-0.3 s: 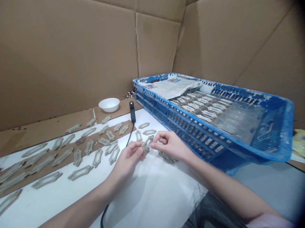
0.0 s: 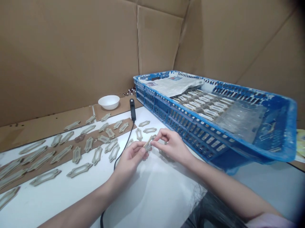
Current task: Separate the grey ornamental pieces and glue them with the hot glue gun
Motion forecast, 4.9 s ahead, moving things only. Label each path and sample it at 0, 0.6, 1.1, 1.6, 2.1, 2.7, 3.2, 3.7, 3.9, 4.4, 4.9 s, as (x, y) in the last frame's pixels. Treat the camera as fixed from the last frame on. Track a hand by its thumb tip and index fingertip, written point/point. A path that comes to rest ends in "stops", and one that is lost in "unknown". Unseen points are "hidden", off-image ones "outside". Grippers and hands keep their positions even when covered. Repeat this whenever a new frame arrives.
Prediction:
grey ornamental frame piece: (149, 144) (149, 144) (139, 146) (131, 148) stops
grey ornamental frame piece: (166, 155) (166, 155) (166, 155) (166, 155) (162, 154) (158, 161) (146, 148) (145, 145) (145, 145) (145, 145) (145, 148)
left hand: (148, 148)/(151, 146) (147, 148)/(150, 147) (132, 141)/(134, 140) (155, 169)/(163, 164) (153, 170)/(162, 162) (151, 168)/(155, 170) (143, 152)/(144, 146) (144, 151)/(142, 142) (145, 151)/(143, 142) (144, 152)/(143, 143) (146, 153)/(147, 145)
right hand: (152, 142)/(157, 144) (152, 143)/(152, 136) (153, 142)/(158, 137) (153, 139)/(155, 135) (157, 135)/(155, 130) (153, 139)/(152, 139) (152, 142)/(155, 140) (150, 145)/(154, 143) (149, 145)/(153, 144) (149, 146)/(152, 145) (148, 146)/(155, 147)

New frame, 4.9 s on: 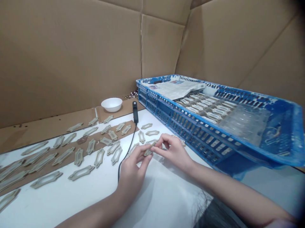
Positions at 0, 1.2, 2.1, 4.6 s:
grey ornamental frame piece: (149, 151) (148, 150) (149, 119) hidden
left hand: (150, 156)/(151, 148) (145, 152)/(146, 149) (168, 205)/(174, 200) (168, 191)/(160, 191)
right hand: (152, 149)/(159, 150) (153, 151)/(152, 149) (152, 119)/(152, 120) (104, 96)/(106, 95)

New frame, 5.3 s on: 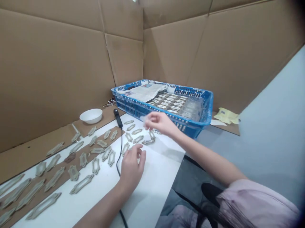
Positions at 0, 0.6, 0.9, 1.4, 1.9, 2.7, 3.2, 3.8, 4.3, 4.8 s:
grey ornamental frame piece: (148, 142) (148, 142) (148, 142) (152, 144) (156, 145) (156, 146) (154, 146) (151, 144) stops
left hand: (144, 153)/(143, 148) (154, 153)/(153, 157) (159, 145)/(158, 150) (149, 146)/(150, 145) (154, 146)/(153, 145) (155, 147)/(155, 145) (153, 148)/(155, 147) (149, 141)/(151, 137) (150, 136)/(150, 136) (156, 140)/(156, 136)
right hand: (146, 124)/(145, 122) (158, 154)/(152, 152) (160, 146)/(158, 148) (164, 145)/(161, 147) (163, 145)/(162, 145) (160, 145)/(161, 145) (166, 140)/(169, 141) (164, 142)/(162, 138) (166, 141)/(167, 142) (166, 141)/(164, 141)

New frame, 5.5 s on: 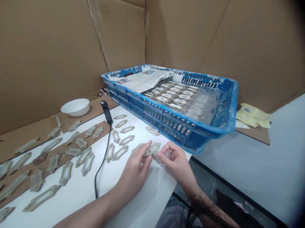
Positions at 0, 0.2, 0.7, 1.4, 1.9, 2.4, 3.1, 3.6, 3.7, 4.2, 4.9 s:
grey ornamental frame piece: (152, 149) (154, 150) (157, 152) (159, 153) (145, 142) (143, 134) (136, 140) (126, 148) stops
grey ornamental frame piece: (152, 131) (152, 131) (152, 131) (152, 131) (152, 131) (152, 131) (155, 130) (105, 153) (96, 161) (55, 167) (46, 170)
left hand: (151, 156)/(152, 142) (152, 158)/(155, 143) (153, 161)/(158, 145) (154, 161)/(159, 147) (145, 147)/(145, 137) (139, 138)/(142, 134) (153, 130)/(154, 129) (103, 158)/(102, 155) (93, 168)/(91, 166) (58, 170)/(60, 162) (46, 176)/(44, 168)
right hand: (157, 152)/(164, 155) (155, 154)/(163, 158) (155, 153)/(163, 159) (156, 153)/(167, 162) (161, 151)/(169, 156) (164, 149)/(163, 149) (163, 149)/(165, 152) (129, 144)/(134, 146) (105, 151)/(112, 151) (63, 149)/(68, 152) (52, 165)/(64, 164)

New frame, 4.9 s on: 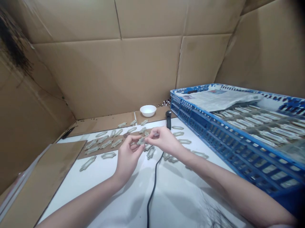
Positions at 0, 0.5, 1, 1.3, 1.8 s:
grey ornamental frame piece: (142, 141) (141, 142) (137, 145) (138, 164) (139, 171)
left hand: (144, 145)/(142, 139) (144, 145)/(139, 141) (139, 145)/(142, 141) (132, 166)/(138, 162) (136, 170)/(141, 170)
right hand: (146, 140)/(150, 143) (144, 139)/(152, 133) (141, 144)/(148, 144) (146, 121)/(146, 129) (141, 106)/(144, 104)

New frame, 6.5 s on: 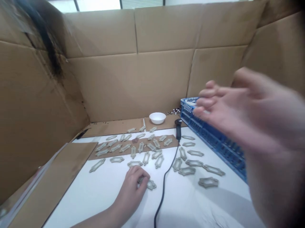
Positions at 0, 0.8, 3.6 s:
left hand: (147, 176)/(149, 182) (149, 175)/(150, 182) (146, 183)/(150, 181)
right hand: (230, 77)/(215, 89) (198, 98)/(192, 106) unknown

